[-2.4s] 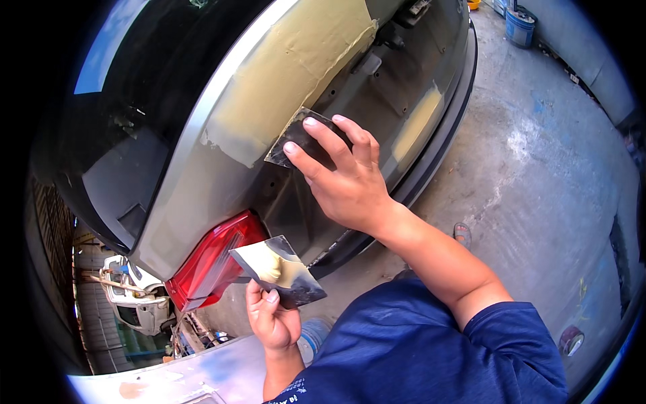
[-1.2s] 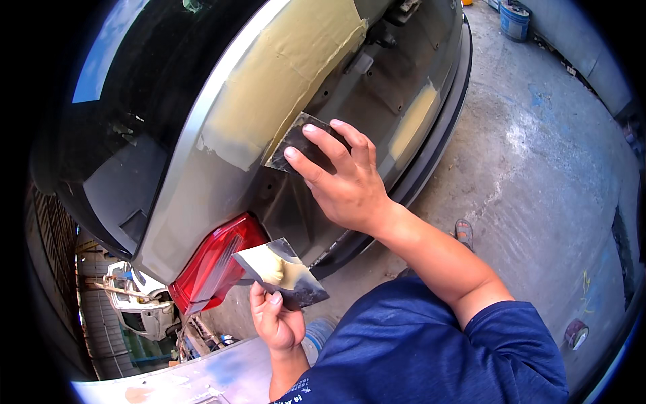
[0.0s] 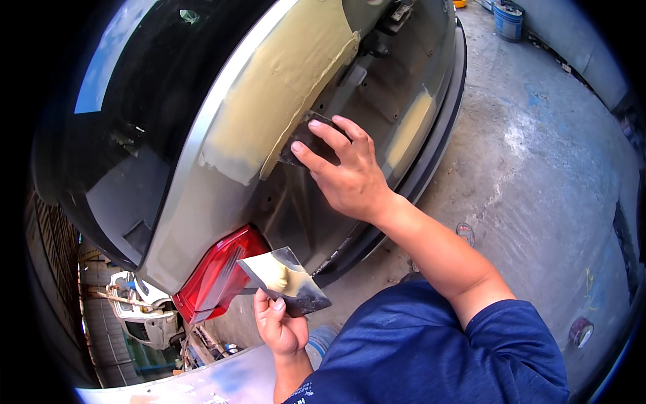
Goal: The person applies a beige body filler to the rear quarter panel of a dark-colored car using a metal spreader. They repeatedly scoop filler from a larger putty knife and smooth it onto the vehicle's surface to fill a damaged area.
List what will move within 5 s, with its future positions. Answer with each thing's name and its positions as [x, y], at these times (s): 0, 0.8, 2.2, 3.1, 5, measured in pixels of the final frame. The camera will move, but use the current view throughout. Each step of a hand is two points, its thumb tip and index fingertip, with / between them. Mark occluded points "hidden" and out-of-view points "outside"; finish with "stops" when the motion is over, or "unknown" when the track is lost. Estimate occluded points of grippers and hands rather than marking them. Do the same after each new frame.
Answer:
small metal filler spreader: [315, 144] [334, 121] [337, 105] [339, 98] hidden
large metal putty knife with beige filler: [285, 281] [282, 274] [202, 238] stops
left hand: [280, 305]/[268, 275] [279, 302]/[264, 269] [215, 271]/[183, 243] stops
right hand: [322, 168]/[300, 152] [337, 147]/[319, 126] [343, 138]/[329, 107] [346, 125]/[332, 99] unknown

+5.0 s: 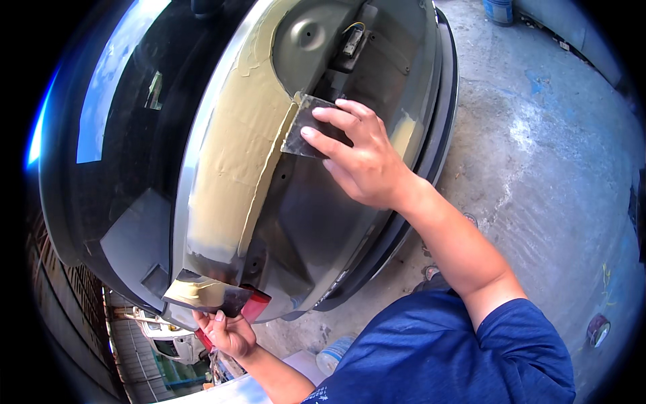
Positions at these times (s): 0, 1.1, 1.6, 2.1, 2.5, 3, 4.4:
small metal filler spreader: hidden [321, 135] [313, 135] [316, 145] [309, 157] [298, 169] [368, 207]

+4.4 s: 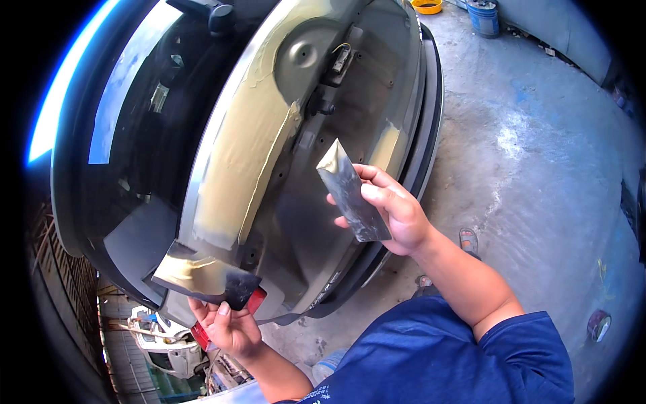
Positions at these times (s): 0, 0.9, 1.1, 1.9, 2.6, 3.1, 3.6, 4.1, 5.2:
small metal filler spreader: [352, 194] [358, 159] [337, 169] [327, 148] [311, 157] [327, 138] [308, 138] [328, 137] [292, 190]
large metal putty knife with beige filler: [207, 276] [264, 205] [257, 200] [197, 264] [204, 271] [207, 273] [215, 271] [233, 251] [304, 230]
left hand: [226, 310]/[191, 280] [289, 247]/[240, 218] [293, 241]/[244, 214] [222, 297]/[187, 267] [226, 299]/[191, 272] [231, 300]/[194, 275] [238, 299]/[200, 277] [255, 284]/[216, 255] [319, 256]/[286, 214]
right hand: [364, 187]/[342, 169] [378, 188]/[356, 162] [374, 201]/[345, 176] [318, 122]/[307, 142] [305, 144]/[307, 142] [315, 113]/[309, 132] [299, 120]/[306, 128] [322, 127]/[312, 129] [318, 115]/[292, 122]

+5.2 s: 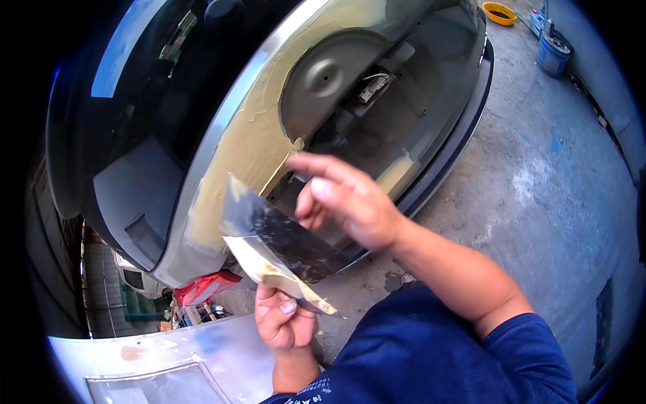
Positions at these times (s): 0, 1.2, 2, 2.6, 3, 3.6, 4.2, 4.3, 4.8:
small metal filler spreader: [278, 232] [228, 258] [199, 268] [204, 264] [297, 270] [302, 286] [328, 295] [323, 294] [294, 323]
large metal putty knife with beige filler: [280, 276] [234, 294] [208, 303] [207, 296] [282, 295] [275, 261] [227, 269] [236, 276] [300, 285]
left hand: [287, 305]/[268, 254] [254, 323]/[227, 277] [228, 324]/[204, 285] [223, 320]/[204, 279] [271, 325]/[279, 281] [274, 302]/[260, 251] [256, 311]/[215, 270] [264, 320]/[230, 287] [283, 290]/[287, 267]
right hand: [317, 188]/[292, 166] [308, 209]/[301, 148] [271, 224]/[300, 156] [269, 252]/[278, 196] [312, 293]/[286, 231] [334, 337]/[323, 296] [341, 302]/[338, 273] [334, 302]/[333, 272] [323, 330]/[286, 330]

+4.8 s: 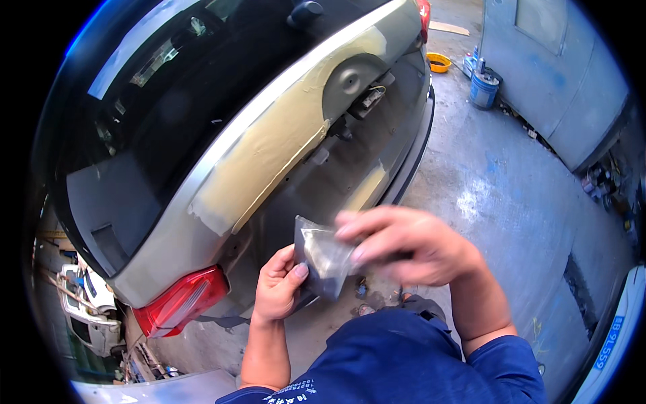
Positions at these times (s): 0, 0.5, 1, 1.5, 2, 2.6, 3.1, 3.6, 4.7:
small metal filler spreader: [355, 252] [356, 156] [326, 152] [300, 223] [332, 224] [304, 240] [318, 188] [306, 171] [319, 228]
large metal putty knife with beige filler: [321, 259] [273, 259] [237, 278] [231, 262] [230, 245] [262, 240] [194, 258] [187, 267] [234, 245]
left hand: [303, 268]/[305, 242] [266, 273]/[254, 242] [236, 294]/[225, 265] [226, 278]/[213, 250] [229, 272]/[210, 243] [269, 279]/[247, 242] [200, 288]/[174, 261] [197, 297]/[167, 272] [242, 278]/[216, 244]
right hand: [381, 261]/[357, 251] [352, 174]/[360, 151] [313, 171]/[328, 146] [303, 260]/[303, 218] [331, 250]/[336, 224] [317, 276]/[311, 252] [318, 218]/[325, 192] [308, 194]/[301, 179] [339, 259]/[324, 235]

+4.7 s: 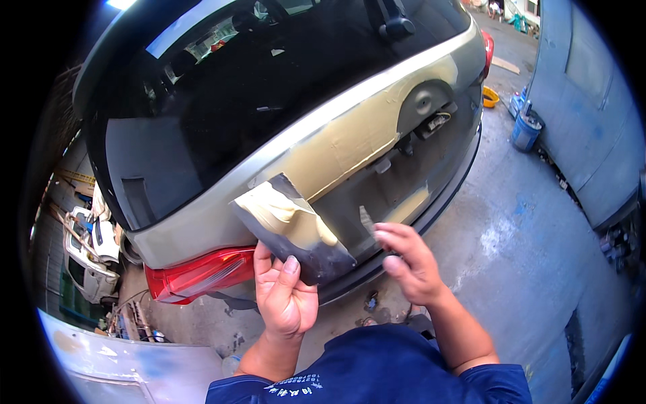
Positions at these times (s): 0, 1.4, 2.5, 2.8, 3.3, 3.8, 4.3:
small metal filler spreader: [373, 230] [374, 236] [284, 185] [283, 184] [282, 182] [299, 206] [312, 219]
large metal putty knife with beige filler: [292, 228] [316, 260] [271, 290] [272, 290] [274, 290] [268, 290] [261, 291]
left hand: [292, 262]/[272, 224] [308, 283]/[301, 250] [269, 312]/[258, 285] unknown
right hand: [385, 263]/[378, 238] [383, 266]/[370, 240] [296, 214]/[280, 183] [292, 213]/[277, 180] [293, 210]/[278, 180] [307, 235]/[289, 206] [316, 243]/[299, 218]

